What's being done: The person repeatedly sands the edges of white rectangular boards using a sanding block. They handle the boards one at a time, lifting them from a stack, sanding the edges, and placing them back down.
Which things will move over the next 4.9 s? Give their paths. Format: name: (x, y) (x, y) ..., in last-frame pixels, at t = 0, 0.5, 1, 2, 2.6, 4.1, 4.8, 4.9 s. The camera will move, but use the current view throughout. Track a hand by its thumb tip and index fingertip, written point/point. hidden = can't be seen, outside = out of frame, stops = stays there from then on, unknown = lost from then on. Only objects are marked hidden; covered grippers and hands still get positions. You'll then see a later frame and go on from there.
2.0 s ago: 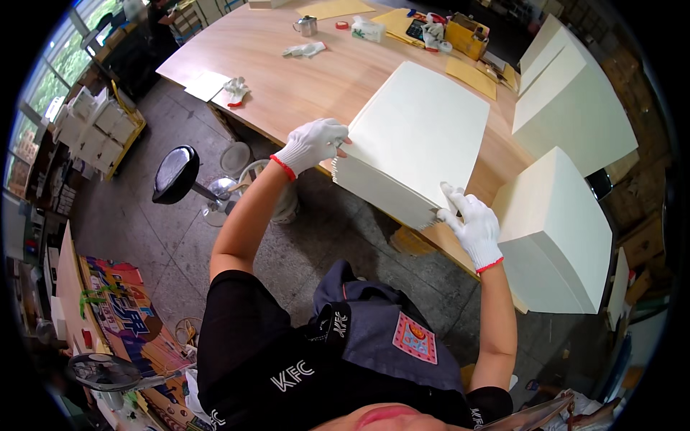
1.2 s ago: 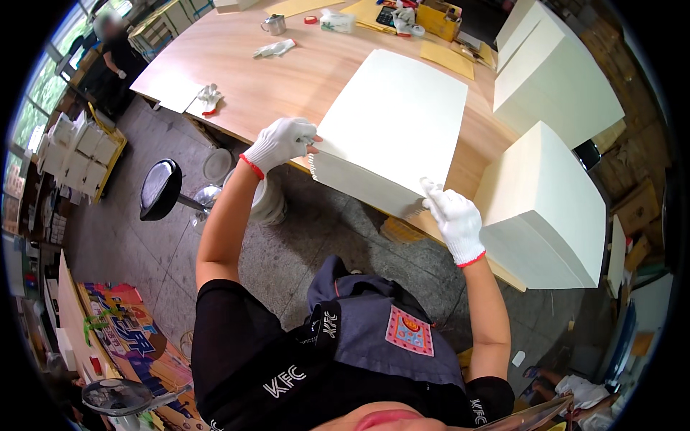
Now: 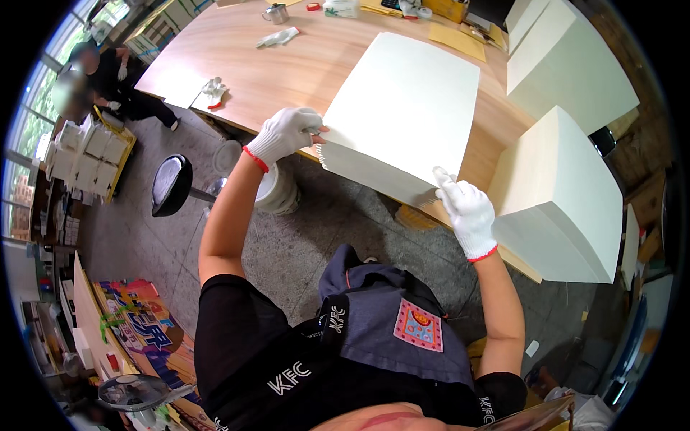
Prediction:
left hand: (320, 140)/(317, 130) (331, 111)/(321, 102) (565, 217)/(584, 218) (576, 247)/(588, 220) (576, 252)/(589, 223) (599, 229)/(602, 230) (597, 241)/(606, 234) (596, 240)/(604, 233)
right hand: (441, 191)/(437, 168) (436, 208)/(443, 178) (612, 281)/(613, 273) (483, 298)/(484, 294) (477, 301)/(479, 297) (620, 249)/(605, 251) stops

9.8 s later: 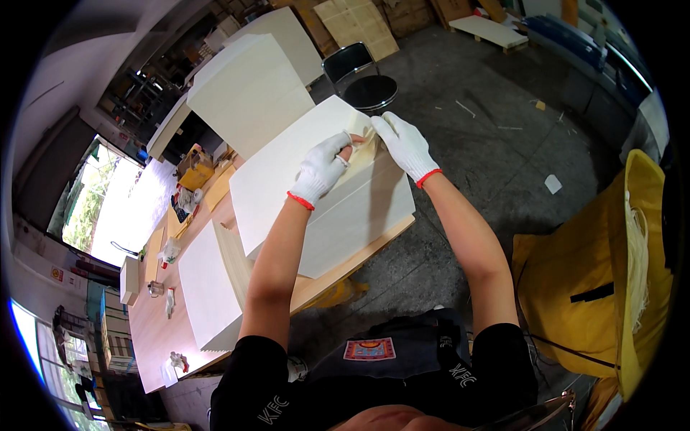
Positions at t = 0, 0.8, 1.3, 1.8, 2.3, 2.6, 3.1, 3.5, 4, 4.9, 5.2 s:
bundle of white paper sheets: (289, 165) (290, 164) (290, 164) (290, 161) (173, 183) (174, 221) (157, 238) (188, 256) (212, 280) (210, 289) (211, 288)
left hand: (349, 150)/(358, 142) (352, 153)/(359, 141) (360, 162)/(360, 144) (330, 172)/(331, 145) (153, 193)/(151, 183) (155, 247)/(149, 236) (145, 254)/(145, 243) (154, 269)/(129, 259) (198, 320)/(194, 313) (210, 348)/(207, 342) (213, 347)/(207, 343)
right hand: (375, 119)/(382, 129) (376, 121)/(383, 129) (377, 123)/(383, 128) (397, 117)/(403, 120) (253, 256)/(250, 220) (267, 260)/(256, 222) (219, 262)/(189, 232) (190, 243)/(178, 221) (223, 268)/(228, 252) (256, 310)/(245, 304) (254, 310)/(244, 307)

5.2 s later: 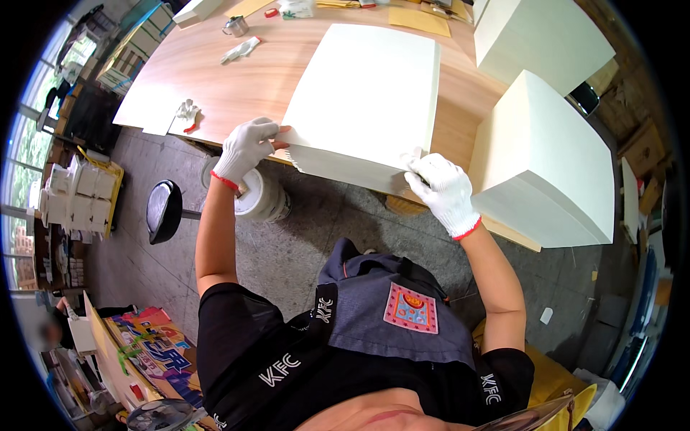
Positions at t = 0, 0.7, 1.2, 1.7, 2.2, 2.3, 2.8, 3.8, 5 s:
bundle of white paper sheets: (367, 92) (368, 93) (386, 87) stops
bundle of white paper sheets: (567, 151) (567, 151) (567, 151) (555, 127) stops
left hand: (280, 145)/(277, 134) (281, 147)/(280, 135) (394, 107)/(408, 85) (583, 183)/(589, 182) (594, 196)/(599, 196) (592, 202)/(597, 197) (593, 209)/(599, 199) stops
right hand: (411, 174)/(405, 160) (408, 178)/(407, 171) (528, 192)/(544, 176) (603, 206)/(608, 212) (617, 211)/(603, 210) stops

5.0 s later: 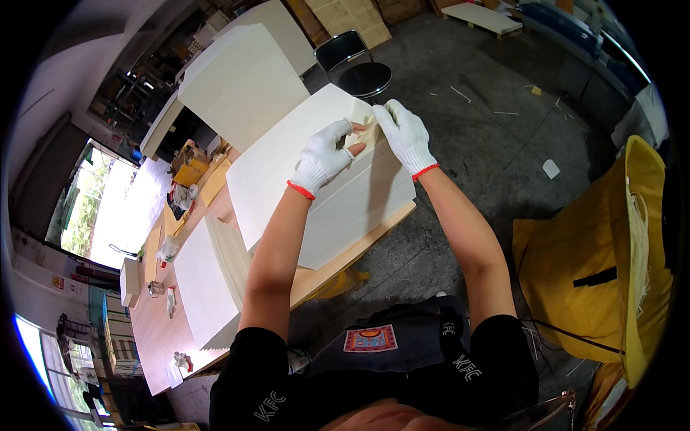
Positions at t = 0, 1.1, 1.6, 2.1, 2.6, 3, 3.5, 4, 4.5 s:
bundle of white paper sheets: (287, 154) (287, 154) (285, 155) (285, 155) (287, 152) (287, 152) (289, 151) (180, 159) (172, 220)
left hand: (360, 147)/(359, 131) (363, 150)/(359, 134) (348, 137)/(357, 125) (351, 139)/(358, 129) (358, 143)/(358, 128) (360, 146)/(356, 131) (340, 156)/(346, 128) (173, 164)/(173, 154) (160, 246)/(155, 234)
right hand: (376, 108)/(383, 118) (374, 108)/(383, 119) (382, 124)/(399, 125) (374, 108)/(383, 119) (377, 107)/(383, 118) (376, 109)/(383, 118) (394, 104)/(405, 111) (253, 235)/(255, 191) (273, 251)/(258, 211)

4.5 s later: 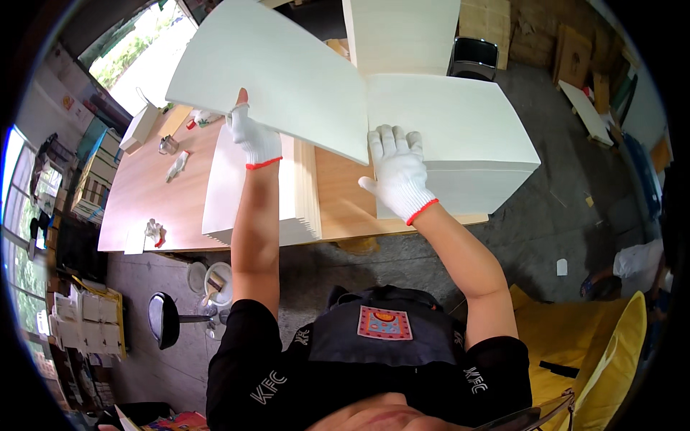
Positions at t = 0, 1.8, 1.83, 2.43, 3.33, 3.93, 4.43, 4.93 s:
bundle of white paper sheets: (275, 78) (248, 168) (248, 168) (249, 171) (251, 170) (259, 159) stops
bundle of white paper sheets: (451, 116) (451, 116) (451, 116) (451, 116) (451, 116) (451, 116) (432, 106) (423, 107)
left hand: (244, 94)/(243, 80) (222, 233)/(215, 219) (222, 233)/(215, 219) (217, 232)/(215, 219) (219, 232)/(211, 229) (263, 179)/(264, 165) (472, 135)/(479, 129) (497, 136)/(502, 132)
right hand: (364, 176)/(379, 131) (309, 216)/(300, 193) (310, 216)/(300, 193) (314, 216)/(300, 201) (319, 222)/(296, 202) (416, 168)/(420, 146) (520, 144)/(531, 146) (530, 130)/(520, 142)

